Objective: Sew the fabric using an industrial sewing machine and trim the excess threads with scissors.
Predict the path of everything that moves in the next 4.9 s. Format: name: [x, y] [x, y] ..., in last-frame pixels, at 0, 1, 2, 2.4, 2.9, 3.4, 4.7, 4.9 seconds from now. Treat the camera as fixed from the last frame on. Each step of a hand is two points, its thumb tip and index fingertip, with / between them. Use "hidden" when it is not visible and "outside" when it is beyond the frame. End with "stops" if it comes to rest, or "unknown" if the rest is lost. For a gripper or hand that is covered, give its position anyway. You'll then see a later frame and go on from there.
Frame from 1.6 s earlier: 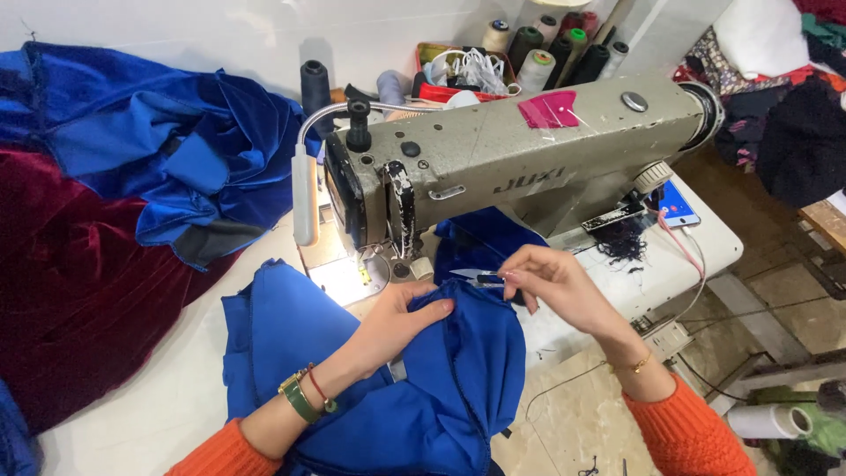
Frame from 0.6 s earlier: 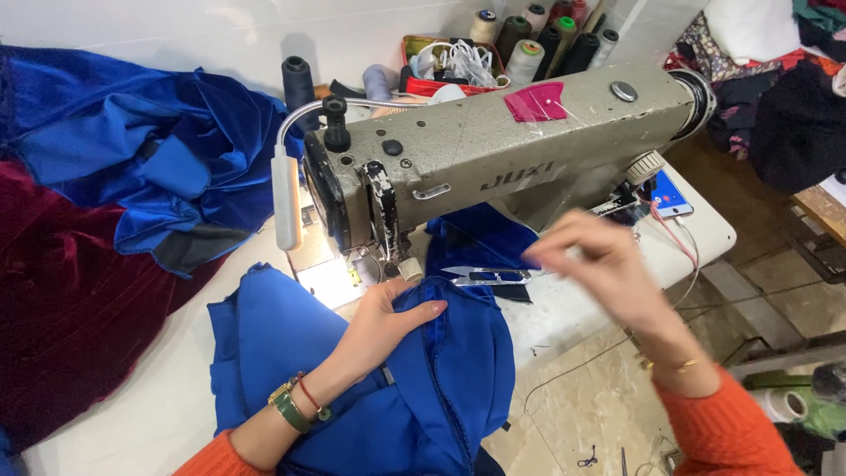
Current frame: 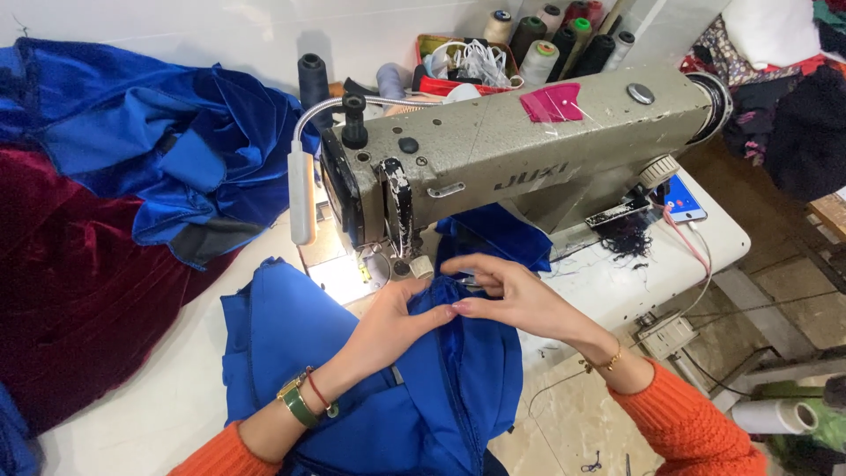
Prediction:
hand sewing needle with thread: hidden [472, 318] [476, 308] [478, 304] [505, 295] [495, 303] [510, 304] [509, 304]
left hand: [458, 305]/[455, 299] [434, 297]/[457, 305] [429, 328]/[424, 350] [469, 321]/[472, 294] [454, 311]/[458, 312] [439, 295]/[442, 305] [447, 303]/[439, 315] [445, 300]/[436, 314]
right hand: [455, 303]/[448, 273] [478, 307]/[466, 309] [479, 306]/[479, 310] [470, 315]/[466, 318] [517, 284]/[498, 279] [513, 285]/[508, 286] [521, 303]/[538, 311] [520, 304]/[536, 310]

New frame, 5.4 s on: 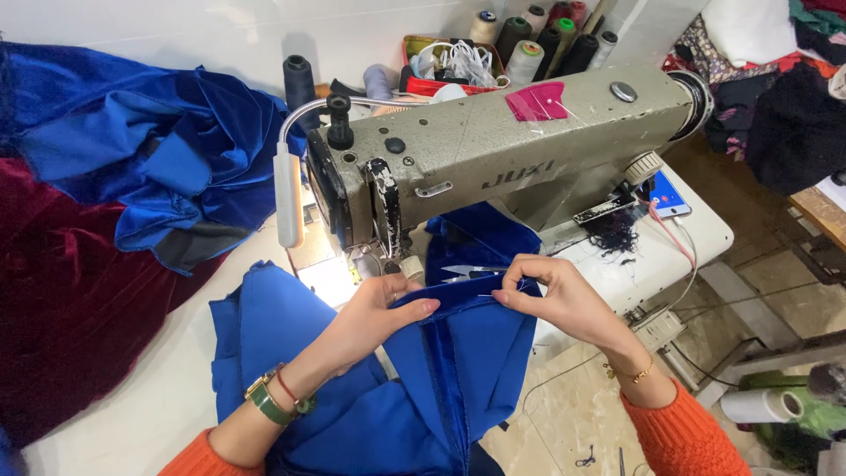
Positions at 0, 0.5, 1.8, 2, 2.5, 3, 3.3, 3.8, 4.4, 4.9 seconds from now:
hand sewing needle with thread: [486, 295] [466, 313] [462, 312] [464, 311] [471, 310] [475, 318] [477, 324] [474, 334] [487, 313] [492, 324]
left hand: [440, 300]/[429, 311] [445, 311]/[443, 307] [441, 312]/[433, 313] [443, 315]/[437, 314] [445, 315]/[439, 297] [453, 322]/[446, 308] [454, 325]/[442, 304] [444, 321]/[446, 323] [434, 328]/[437, 338] [441, 325]/[447, 326]
right hand: [497, 298]/[504, 303] [478, 306]/[479, 312] [475, 308]/[491, 315] [459, 314]/[475, 325] [480, 299]/[503, 310] [472, 307]/[474, 304] [476, 321]/[460, 319] [490, 310]/[481, 315] [507, 296]/[513, 300] [513, 303]/[512, 310]

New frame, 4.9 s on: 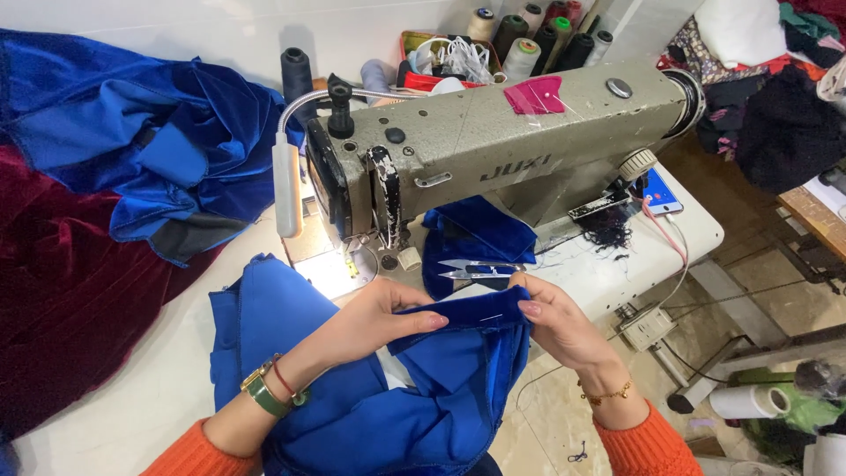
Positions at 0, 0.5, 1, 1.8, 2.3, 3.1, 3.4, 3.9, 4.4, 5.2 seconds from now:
hand sewing needle with thread: [490, 319] [487, 320] [483, 321] [481, 320] [479, 319] [470, 324] [485, 314] [508, 300] [514, 304] [495, 318]
left hand: [440, 320]/[445, 321] [444, 327]/[433, 330] [460, 320]/[463, 325] [460, 325]/[456, 342] [455, 320]/[456, 330] [456, 319]/[451, 314] [450, 336]/[444, 336] [433, 299]/[428, 329] [440, 310]/[441, 316] [442, 306]/[451, 312]
right hand: [512, 298]/[510, 305] [508, 300]/[503, 308] [504, 306]/[499, 312] [478, 314]/[492, 325] [494, 305]/[499, 307] [488, 318]/[473, 326] [515, 306]/[493, 304] [538, 286]/[537, 296] [543, 290]/[532, 291] [525, 300]/[506, 301]

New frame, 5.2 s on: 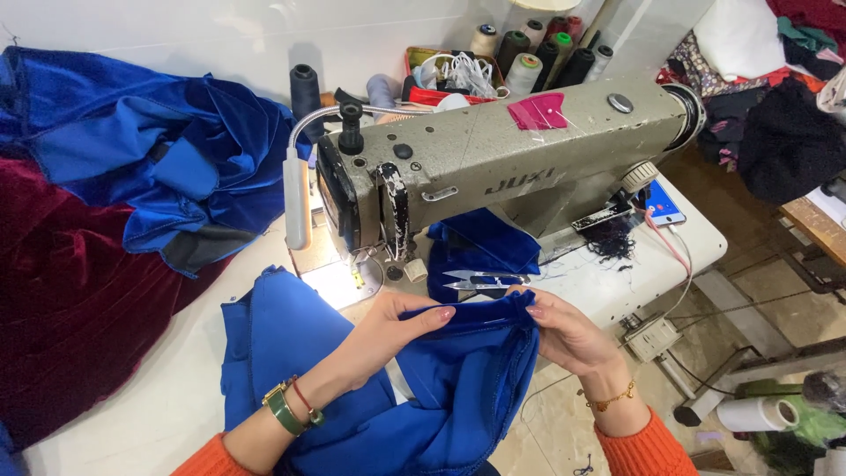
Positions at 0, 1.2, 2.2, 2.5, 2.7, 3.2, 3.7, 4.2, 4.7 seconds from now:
hand sewing needle with thread: [494, 323] [476, 313] [464, 315] [466, 315] [467, 315] [471, 316] [474, 317] hidden hidden
left hand: [443, 312]/[451, 317] [451, 321]/[454, 319] [453, 321]/[451, 321] [451, 324]/[457, 326] [453, 325]/[460, 326] [452, 318]/[451, 328] [455, 318]/[459, 321] [447, 313]/[450, 322] [443, 303]/[442, 311]
right hand: [524, 305]/[506, 306] [488, 310]/[497, 308] [490, 296]/[492, 296] [464, 317]/[472, 321] [476, 313]/[492, 324] [489, 304]/[505, 318] [489, 299]/[494, 303] [464, 304]/[456, 296] [454, 307]/[462, 289]

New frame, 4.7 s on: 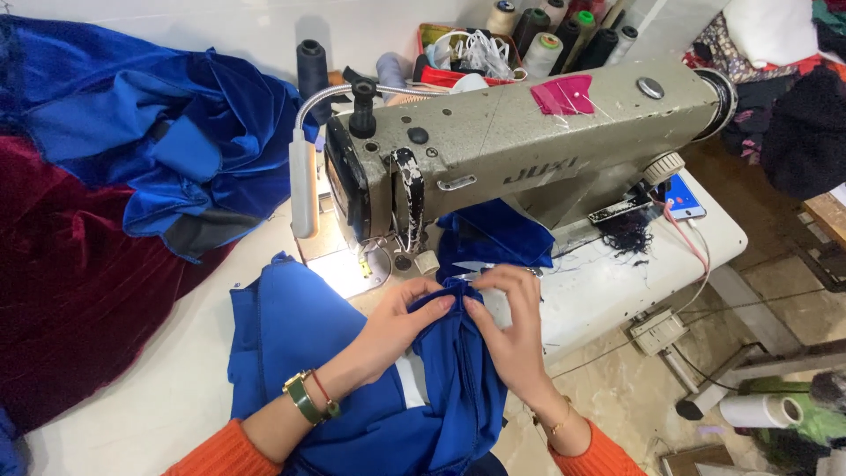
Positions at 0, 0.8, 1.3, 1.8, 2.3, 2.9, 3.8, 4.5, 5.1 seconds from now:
hand sewing needle with thread: hidden [544, 285] [761, 318] [553, 329] [521, 344] [481, 363] [565, 319] [569, 315] [546, 322]
left hand: [453, 296]/[452, 304] [448, 296]/[445, 303] [433, 292]/[429, 302] [434, 291]/[432, 300] [428, 288]/[426, 297] [472, 331]/[477, 330] [433, 315]/[382, 318] [452, 321]/[454, 317] [458, 320]/[468, 321]
right hand: [464, 301]/[473, 282] [577, 284]/[570, 291] [783, 307]/[765, 299] [559, 312]/[558, 309] [543, 275]/[542, 284] [486, 350]/[489, 353] [572, 311]/[581, 319] [576, 307]/[587, 316] [555, 316]/[574, 320]

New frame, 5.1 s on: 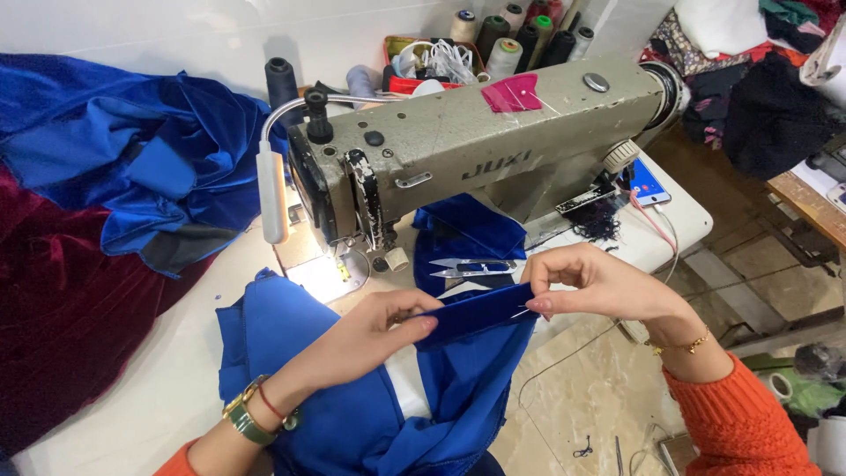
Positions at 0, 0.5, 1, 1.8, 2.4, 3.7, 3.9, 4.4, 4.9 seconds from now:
hand sewing needle with thread: [521, 313] [495, 313] [474, 306] [466, 325] [487, 317] [488, 295] [479, 301] [472, 299] [466, 296]
left hand: [436, 318]/[448, 319] [437, 300]/[440, 327] [443, 304]/[454, 322] [450, 319]/[455, 320] [445, 326]/[449, 330] [437, 297]/[446, 305] [448, 310]/[453, 309] [442, 306]/[448, 302] [443, 306]/[446, 310]
right hand: [528, 307]/[547, 309] [503, 309]/[533, 306] [483, 302]/[512, 301] [469, 321]/[476, 317] [491, 315]/[468, 313] [510, 284]/[522, 286] [497, 291]/[508, 292] [468, 299]/[476, 299] [477, 287]/[499, 297]

